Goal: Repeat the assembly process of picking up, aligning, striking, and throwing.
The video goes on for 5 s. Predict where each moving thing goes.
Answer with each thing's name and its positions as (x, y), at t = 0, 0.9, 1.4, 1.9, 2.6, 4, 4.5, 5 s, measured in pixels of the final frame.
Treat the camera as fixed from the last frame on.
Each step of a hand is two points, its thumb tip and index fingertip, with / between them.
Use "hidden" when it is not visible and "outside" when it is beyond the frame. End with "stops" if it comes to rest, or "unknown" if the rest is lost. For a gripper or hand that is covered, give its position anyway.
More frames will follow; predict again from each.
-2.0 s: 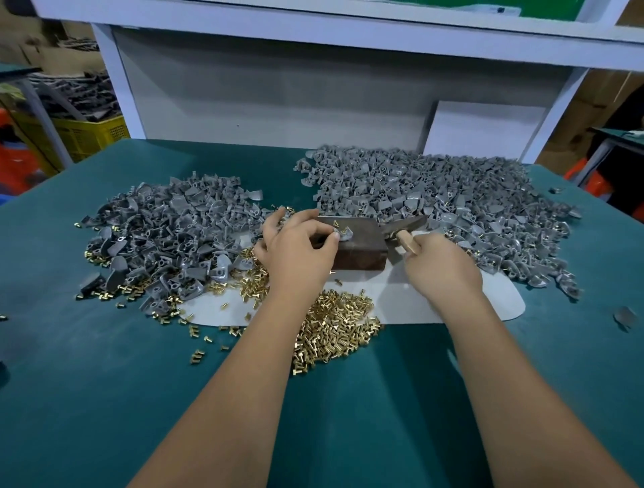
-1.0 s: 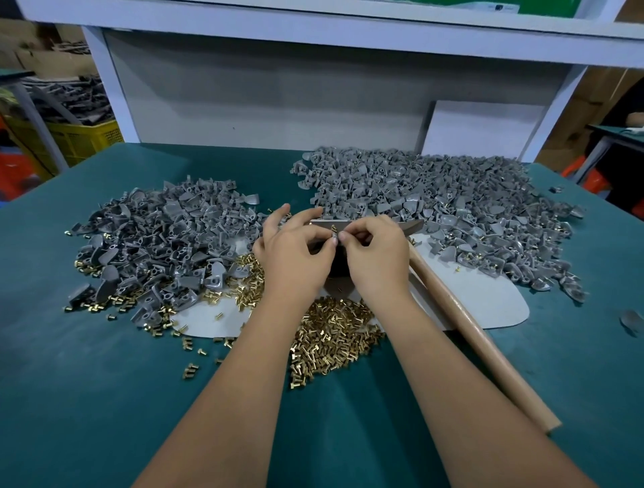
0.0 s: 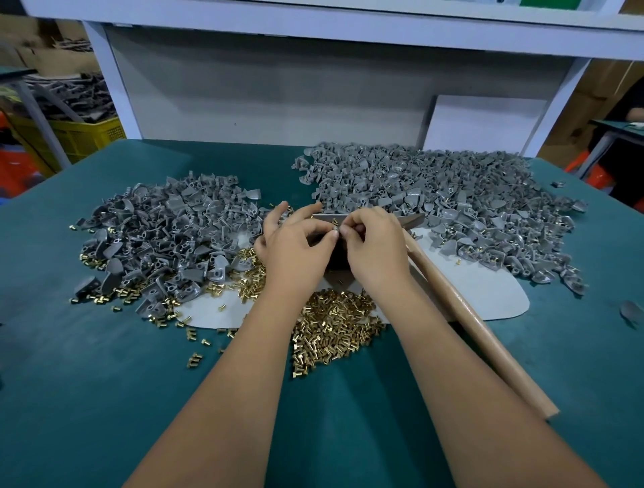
hammer with wooden handle: (454, 303) (454, 303) (454, 303) (454, 303) (443, 248) (449, 247) (441, 274) (458, 297)
right hand: (346, 224)/(343, 228) (342, 224)/(339, 228) (344, 223)/(341, 228) (359, 212)/(347, 212) (421, 225)/(434, 222) (391, 205)/(372, 163) (416, 245)/(419, 248) (344, 233)/(344, 227)

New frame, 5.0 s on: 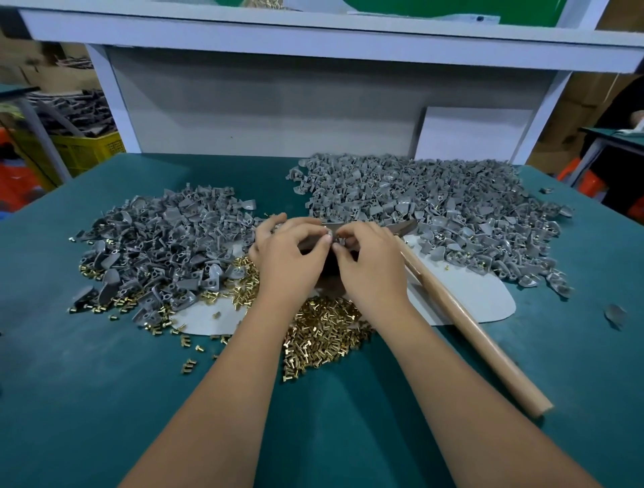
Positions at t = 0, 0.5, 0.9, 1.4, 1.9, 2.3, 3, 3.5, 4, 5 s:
small grey plastic part: hidden hidden hidden hidden (268, 225) (319, 233) (320, 233) stops
left hand: (328, 231)/(330, 228) (306, 226)/(320, 215) (240, 241)/(246, 198) (248, 252)/(263, 231) (272, 223)/(264, 209) (329, 239)/(327, 219) (317, 233)/(324, 228) (315, 241)/(320, 217) (318, 242)/(321, 218) (319, 244)/(325, 225)
right hand: (335, 241)/(334, 235) (384, 195)/(394, 175) (323, 235)/(313, 213) (277, 283)/(277, 277) (298, 273)/(288, 273) (358, 221)/(350, 215) (351, 227)/(343, 221) (349, 229)/(340, 219) (336, 237)/(328, 200) (332, 236)/(317, 210)

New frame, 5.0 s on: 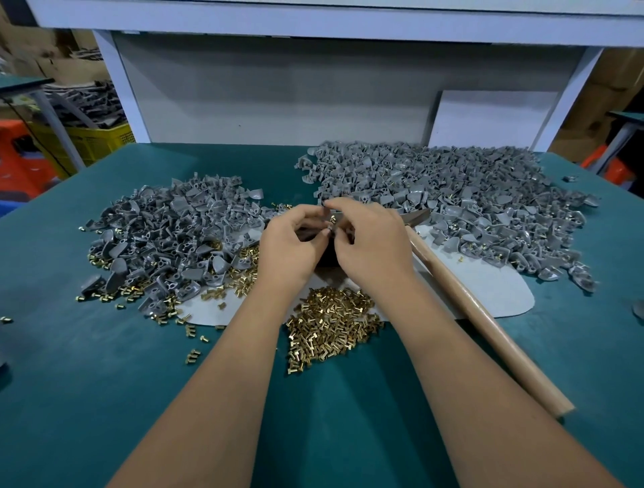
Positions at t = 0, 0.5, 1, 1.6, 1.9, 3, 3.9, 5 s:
right hand: (340, 226)/(325, 198) (339, 225)/(322, 198) (354, 208)/(341, 207) (335, 218)/(338, 224) (335, 217)/(336, 223) (339, 221)/(333, 223) (353, 208)/(339, 216) (380, 208)/(375, 195)

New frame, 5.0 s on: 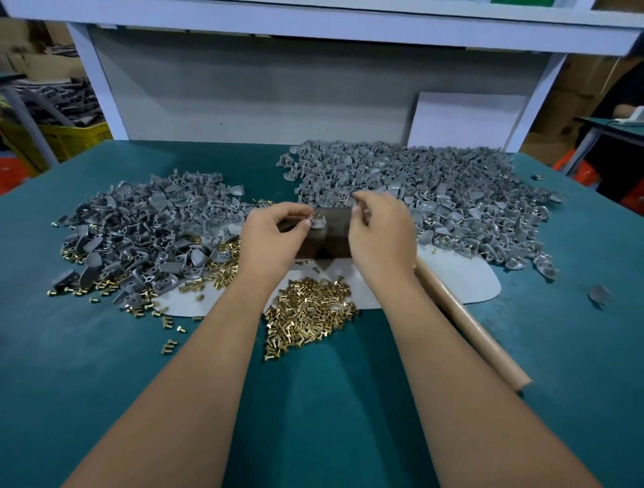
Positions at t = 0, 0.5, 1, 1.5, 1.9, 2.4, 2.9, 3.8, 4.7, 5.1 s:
hammer with wooden handle: (439, 291) (437, 258) (425, 242) (425, 219) (424, 235) (424, 232) (428, 224) (415, 219) (435, 267) (435, 267)
small grey plastic part: (317, 222) (320, 222) (320, 224) (321, 222) (320, 223) (321, 221) (321, 220) (322, 220) (327, 217) (338, 207)
left hand: (308, 220)/(314, 209) (311, 221)/(315, 218) (310, 218)/(314, 214) (310, 218)/(313, 215) (309, 219)/(314, 216) (310, 218)/(313, 217) (310, 218)/(313, 215) (310, 216)/(312, 214) (322, 216)/(326, 208) (318, 216)/(326, 195)
right hand: (356, 201)/(352, 189) (406, 233)/(417, 226) (363, 207)/(346, 173) (366, 183)/(353, 141) (353, 203)/(333, 167) (356, 199)/(339, 162) (370, 186)/(357, 146) (371, 182)/(360, 143) (335, 213)/(332, 195) (339, 215)/(339, 196)

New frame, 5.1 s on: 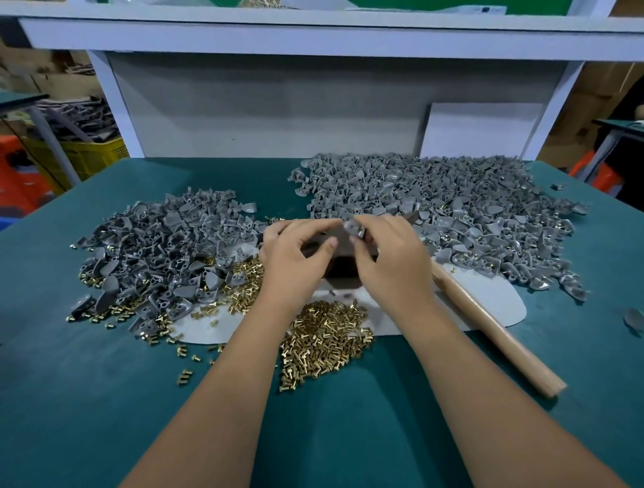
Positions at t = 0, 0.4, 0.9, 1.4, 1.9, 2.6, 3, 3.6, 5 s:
small grey plastic part: hidden hidden hidden hidden (274, 233) (334, 245) stops
left hand: (333, 237)/(340, 217) (296, 235)/(318, 219) (265, 262)/(274, 235) (258, 257)/(269, 239) (268, 229)/(272, 220) (329, 236)/(329, 236) (329, 238)/(335, 238) (330, 238)/(330, 237) (331, 237)/(333, 241)
right hand: (354, 236)/(354, 217) (403, 227)/(430, 181) (266, 308)/(270, 298) (293, 302)/(273, 298) (328, 250)/(316, 235) (354, 230)/(350, 226) (340, 237)/(333, 240) stops

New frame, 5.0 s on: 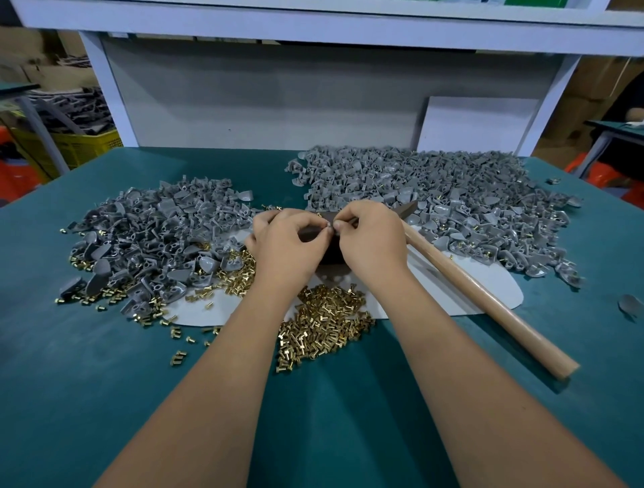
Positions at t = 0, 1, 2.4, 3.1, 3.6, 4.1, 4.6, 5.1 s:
right hand: (340, 218)/(331, 225) (340, 222)/(328, 220) (347, 212)/(337, 217) (338, 223)/(333, 228) (334, 218)/(333, 225) (337, 220)/(333, 228) (344, 218)/(336, 213) (409, 242)/(428, 250)

